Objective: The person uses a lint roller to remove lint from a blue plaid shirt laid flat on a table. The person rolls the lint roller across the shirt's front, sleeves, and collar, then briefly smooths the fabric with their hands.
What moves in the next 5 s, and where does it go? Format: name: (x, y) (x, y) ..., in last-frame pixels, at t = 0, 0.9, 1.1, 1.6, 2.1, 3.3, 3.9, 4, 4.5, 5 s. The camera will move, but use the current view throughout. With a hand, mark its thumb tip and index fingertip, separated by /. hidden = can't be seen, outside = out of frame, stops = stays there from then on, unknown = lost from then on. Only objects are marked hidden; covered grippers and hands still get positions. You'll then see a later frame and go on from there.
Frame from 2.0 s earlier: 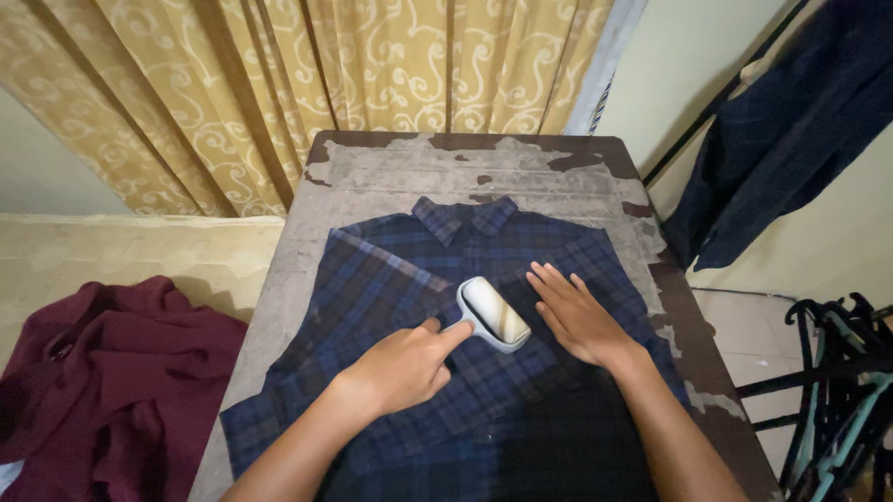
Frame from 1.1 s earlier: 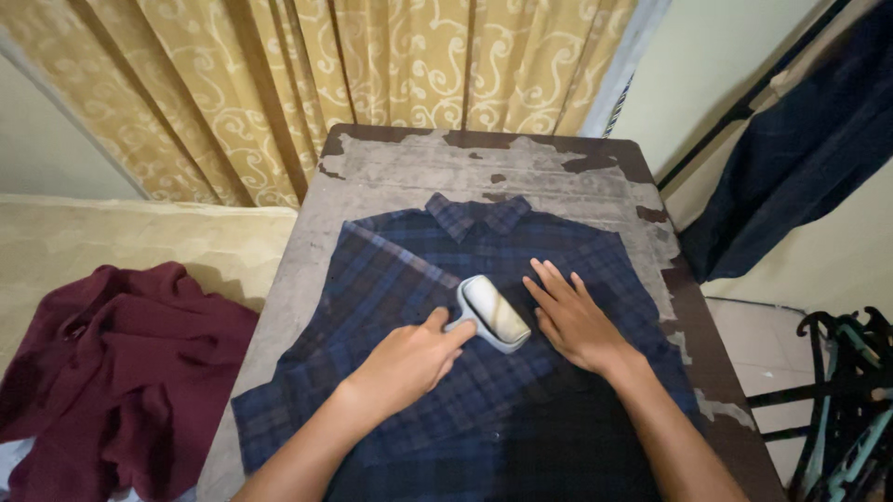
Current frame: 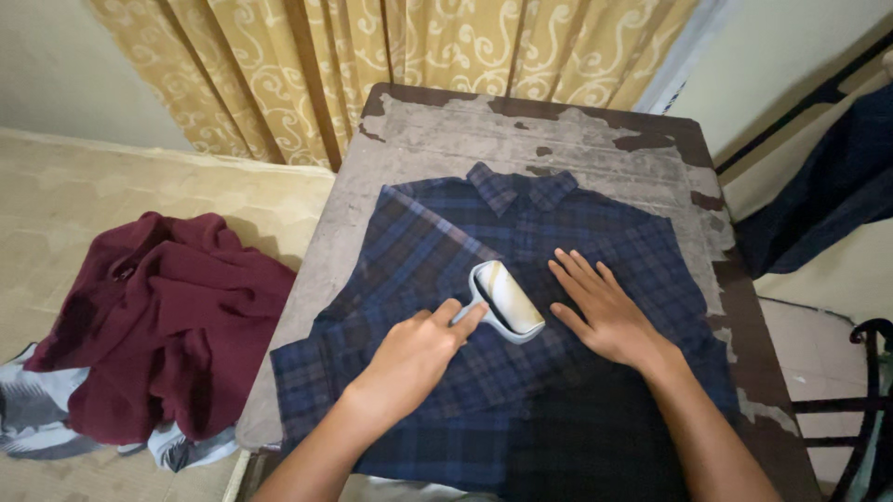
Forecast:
white lint roller with pale blue handle: (504, 301) (480, 321) (438, 337) (425, 338) (394, 356) (463, 322) (410, 342) (414, 339) (388, 359) (434, 380)
left hand: (443, 346)/(478, 303) (412, 364)/(453, 321) (379, 376)/(409, 335) (363, 381)/(393, 340) (339, 398)/(365, 359) (407, 364)/(436, 324) (340, 397)/(376, 348) (344, 398)/(382, 346) (316, 415)/(353, 365) (351, 432)/(402, 382)
right hand: (554, 310)/(555, 262) (553, 310)/(554, 263) (552, 310)/(554, 263) (552, 309)/(556, 263) (553, 310)/(554, 264) (504, 328)/(496, 281) (479, 347)/(462, 302) (468, 358)/(448, 308) (465, 355)/(450, 308) (474, 343)/(456, 309)

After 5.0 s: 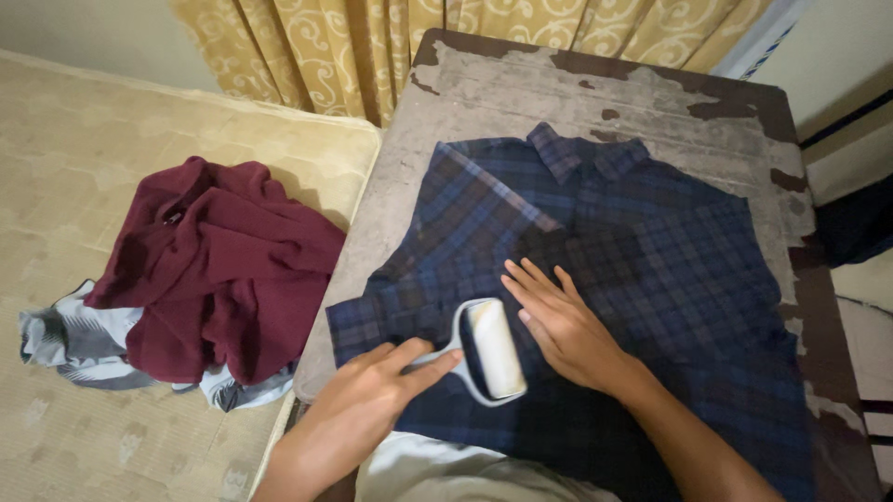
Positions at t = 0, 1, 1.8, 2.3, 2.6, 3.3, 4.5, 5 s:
white lint roller with pale blue handle: (487, 351) (473, 384) (473, 383) (536, 363) (518, 369) (575, 347) (679, 331) (649, 332)
left hand: (399, 395)/(454, 351) (385, 437)/(436, 380) (388, 422)/(439, 379) (444, 392)/(502, 356) (429, 402)/(484, 363) (487, 372)/(546, 341) (611, 355)/(645, 324) (576, 347)/(616, 320)
right hand: (525, 316)/(508, 279) (524, 331)/(512, 289) (552, 345)/(550, 295) (566, 339)/(555, 293) (617, 332)/(619, 280) (634, 325)/(645, 279) (689, 327)/(696, 284) (703, 331)/(718, 287)

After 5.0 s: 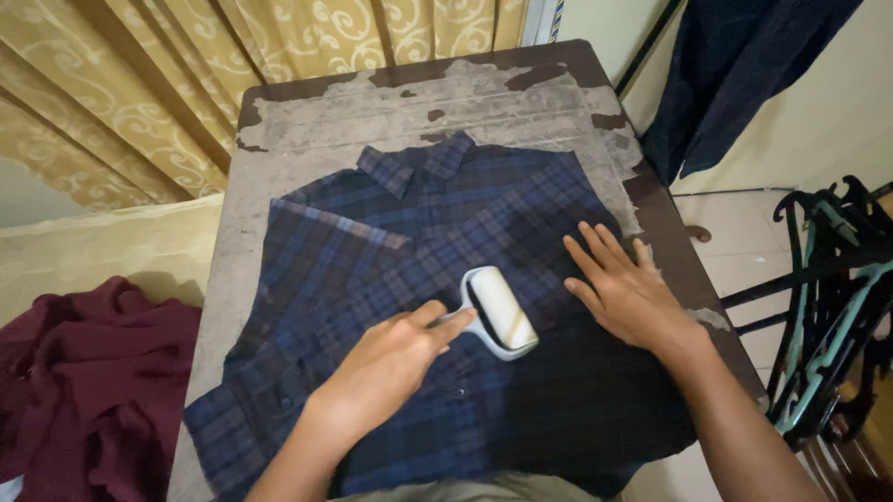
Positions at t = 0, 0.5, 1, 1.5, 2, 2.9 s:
white lint roller with pale blue handle: (497, 312) (529, 296) (571, 278) (561, 282) (589, 269) (577, 263)
left hand: (435, 353)/(465, 313) (472, 337)/(502, 298) (517, 316)/(543, 281) (507, 318)/(535, 281) (537, 306)/(562, 268) (516, 292)/(553, 259)
right hand: (571, 285)/(571, 240) (598, 276)/(596, 232) (620, 270)/(615, 234) (646, 268)/(629, 231) (641, 282)/(641, 248) (644, 272)/(645, 258)

